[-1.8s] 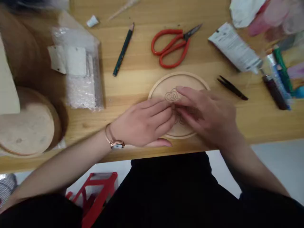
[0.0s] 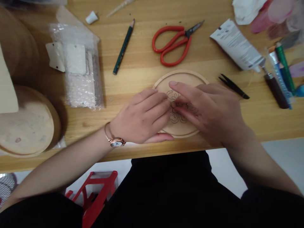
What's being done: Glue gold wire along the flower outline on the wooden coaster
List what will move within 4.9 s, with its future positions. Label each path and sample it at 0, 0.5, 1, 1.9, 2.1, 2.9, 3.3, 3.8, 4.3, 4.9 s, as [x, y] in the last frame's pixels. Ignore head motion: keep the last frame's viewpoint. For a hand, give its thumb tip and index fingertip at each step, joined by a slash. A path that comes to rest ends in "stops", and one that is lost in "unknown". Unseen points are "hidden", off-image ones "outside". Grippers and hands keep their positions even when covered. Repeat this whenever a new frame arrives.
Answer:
left hand: [174, 141]/[169, 114] [174, 141]/[175, 111] [178, 143]/[175, 114] [182, 140]/[176, 113] [181, 139]/[176, 113] [177, 138]/[171, 115] [177, 139]/[170, 115] [178, 143]/[167, 119] [177, 142]/[167, 119] [175, 139]/[175, 111]
right hand: [177, 104]/[168, 86] [185, 105]/[176, 87] [188, 110]/[187, 87] [185, 108]/[187, 87] [182, 106]/[187, 85] [181, 106]/[184, 81] [181, 106]/[181, 79] [179, 106]/[177, 79] [179, 106]/[178, 78] [178, 104]/[174, 99]

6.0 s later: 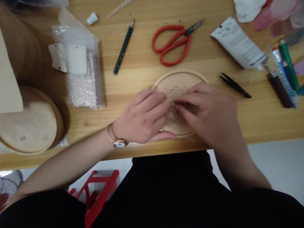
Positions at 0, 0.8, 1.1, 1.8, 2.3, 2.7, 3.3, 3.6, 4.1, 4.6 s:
red-handled scissors: [177, 41] [177, 41] [177, 41] [177, 41] [177, 41] [177, 41] [177, 41] [177, 41] [177, 41] [176, 30]
left hand: [176, 138]/[167, 113] [177, 140]/[171, 108] [175, 150]/[174, 110] [178, 147]/[174, 111] [178, 145]/[173, 112] [180, 145]/[172, 111] [181, 144]/[173, 111] [180, 144]/[173, 112] [181, 147]/[171, 115] [180, 145]/[170, 115]
right hand: [176, 104]/[174, 102] [176, 104]/[174, 103] [178, 103]/[174, 103] [181, 103]/[174, 97] [185, 103]/[177, 97] [181, 105]/[174, 96] [182, 105]/[174, 94] [188, 102]/[179, 91] [194, 50]/[186, 37] [184, 37]/[173, 35]

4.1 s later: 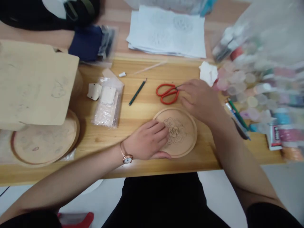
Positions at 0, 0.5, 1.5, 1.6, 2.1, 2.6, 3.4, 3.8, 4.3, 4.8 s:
red-handled scissors: [171, 92] [171, 87] [196, 128] [192, 129] [189, 129] [187, 129] [188, 130] [189, 130] [210, 121] [166, 89]
left hand: [175, 161]/[167, 137] [174, 160]/[166, 137] [174, 155]/[166, 136] stops
right hand: [181, 98]/[176, 91] [176, 91]/[169, 89] [218, 129]/[195, 123] [211, 131]/[192, 126] [201, 129]/[188, 126] [198, 128]/[186, 127] [194, 128]/[184, 132] [196, 127]/[185, 133] [214, 113]/[205, 117] [169, 88]/[165, 85]

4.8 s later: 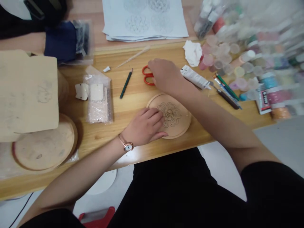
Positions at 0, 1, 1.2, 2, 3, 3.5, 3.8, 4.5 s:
right hand: [156, 74]/[152, 72] [172, 109]/[165, 110] [170, 111]/[164, 113] [168, 113]/[166, 118] [166, 115]/[166, 117] [169, 113]/[165, 113] [168, 113]/[166, 112] [166, 114]/[168, 114]

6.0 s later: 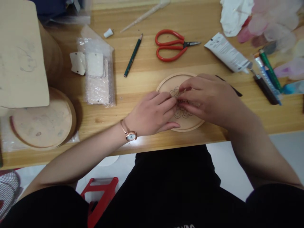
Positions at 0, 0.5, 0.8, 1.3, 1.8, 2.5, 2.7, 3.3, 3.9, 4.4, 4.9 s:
left hand: [183, 129]/[175, 107] [183, 129]/[176, 107] [183, 128]/[177, 106] [187, 127]/[180, 108] [189, 130]/[180, 107] [208, 138]/[193, 131] [214, 138]/[193, 123] [213, 138]/[189, 122] [212, 140]/[190, 124] [213, 142]/[194, 125] [217, 143]/[192, 124]
right hand: [179, 101]/[179, 102] [179, 100]/[177, 101] [180, 101]/[177, 101] [186, 97]/[180, 101] [184, 99]/[180, 101] [183, 98]/[180, 101] [182, 97]/[180, 100] [189, 97]/[180, 99] [186, 100]/[181, 103] [187, 99]/[179, 104] [188, 98]/[180, 103]

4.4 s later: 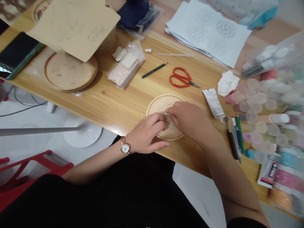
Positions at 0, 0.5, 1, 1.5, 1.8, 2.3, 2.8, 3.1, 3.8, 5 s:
left hand: [172, 146]/[167, 132] [174, 150]/[167, 132] [171, 147]/[167, 131] [172, 131]/[166, 124] [161, 110]/[165, 117] [165, 134]/[165, 116] [166, 135]/[165, 119] [167, 137]/[165, 118] [167, 135]/[164, 119] [165, 113]/[167, 106]
right hand: [172, 114]/[167, 116] [174, 113]/[168, 116] [174, 114]/[169, 117] [174, 113]/[170, 118] [174, 113]/[170, 116] [173, 112]/[170, 116] [174, 111]/[169, 116] [173, 111]/[171, 117] [172, 111]/[171, 117] [179, 114]/[173, 110]

